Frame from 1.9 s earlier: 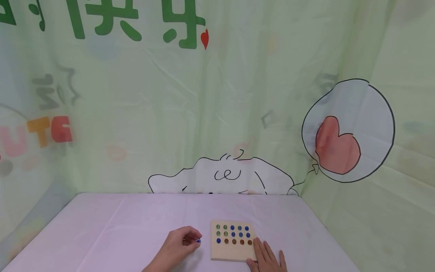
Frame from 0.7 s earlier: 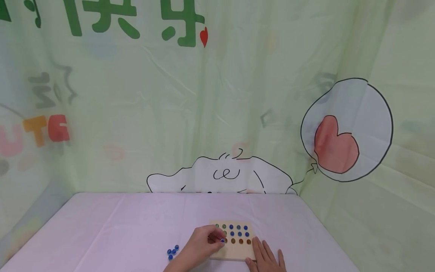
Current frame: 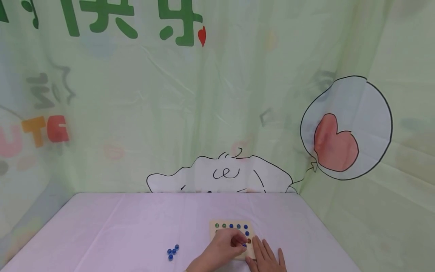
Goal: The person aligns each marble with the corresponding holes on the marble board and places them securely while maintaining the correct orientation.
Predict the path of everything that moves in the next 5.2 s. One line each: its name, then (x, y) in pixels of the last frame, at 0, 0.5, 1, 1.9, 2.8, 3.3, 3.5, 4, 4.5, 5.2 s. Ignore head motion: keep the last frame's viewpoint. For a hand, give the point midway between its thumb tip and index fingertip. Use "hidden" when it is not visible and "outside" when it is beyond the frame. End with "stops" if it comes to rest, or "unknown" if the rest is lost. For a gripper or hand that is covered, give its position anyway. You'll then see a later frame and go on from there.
left hand: (257, 244) (261, 244) (263, 246) (262, 247) (254, 242) (248, 240) (246, 239) (236, 240) (224, 240) (206, 240)

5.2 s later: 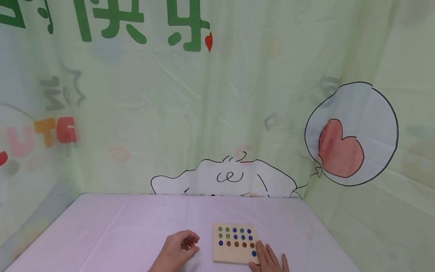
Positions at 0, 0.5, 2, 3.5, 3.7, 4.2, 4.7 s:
blue glass marble: hidden hidden (173, 254) (182, 244) (185, 244) (193, 244) (202, 246)
left hand: (209, 243) (199, 241) (186, 251) (195, 242) (198, 241) (205, 241) (214, 243)

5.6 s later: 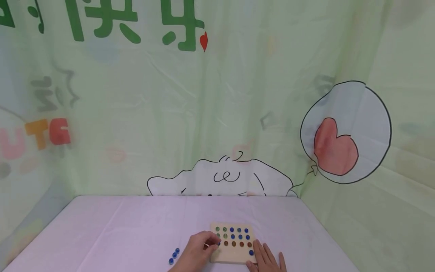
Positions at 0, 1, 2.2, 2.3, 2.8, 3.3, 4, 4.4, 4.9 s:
blue glass marble: (217, 245) (234, 245) (243, 249) stops
left hand: (230, 243) (246, 243) (255, 248) (256, 248) (255, 250) (255, 249) (246, 245) (240, 244) (229, 242)

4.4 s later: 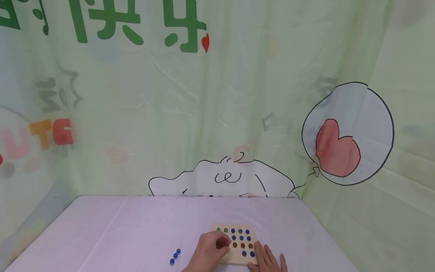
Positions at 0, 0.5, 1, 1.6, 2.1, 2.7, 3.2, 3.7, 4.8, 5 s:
left hand: (241, 245) (230, 243) (219, 241) (210, 240) (201, 238) (192, 241) (188, 249) (186, 256) stops

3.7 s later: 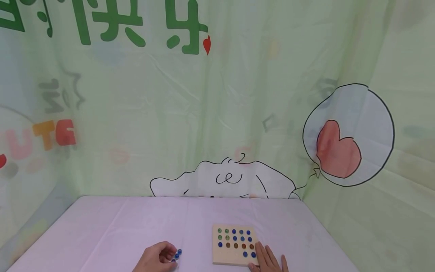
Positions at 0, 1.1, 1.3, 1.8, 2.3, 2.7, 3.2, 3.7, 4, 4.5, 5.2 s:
blue glass marble: (173, 261) (173, 258) (175, 255) (181, 249) (191, 248) (200, 247) (211, 247) (219, 248) (224, 248) (229, 249) (234, 249)
left hand: (187, 257) (186, 256) (187, 254) (193, 249) (202, 247) (211, 246) (223, 246) (231, 247) (235, 247) (240, 248) (245, 248)

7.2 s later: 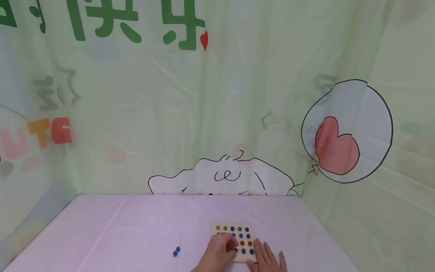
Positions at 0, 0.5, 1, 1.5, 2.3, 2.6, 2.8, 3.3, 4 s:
left hand: (247, 248) (245, 244) (241, 240) (233, 240) (218, 237) (212, 236) (207, 236) (198, 234) (190, 240)

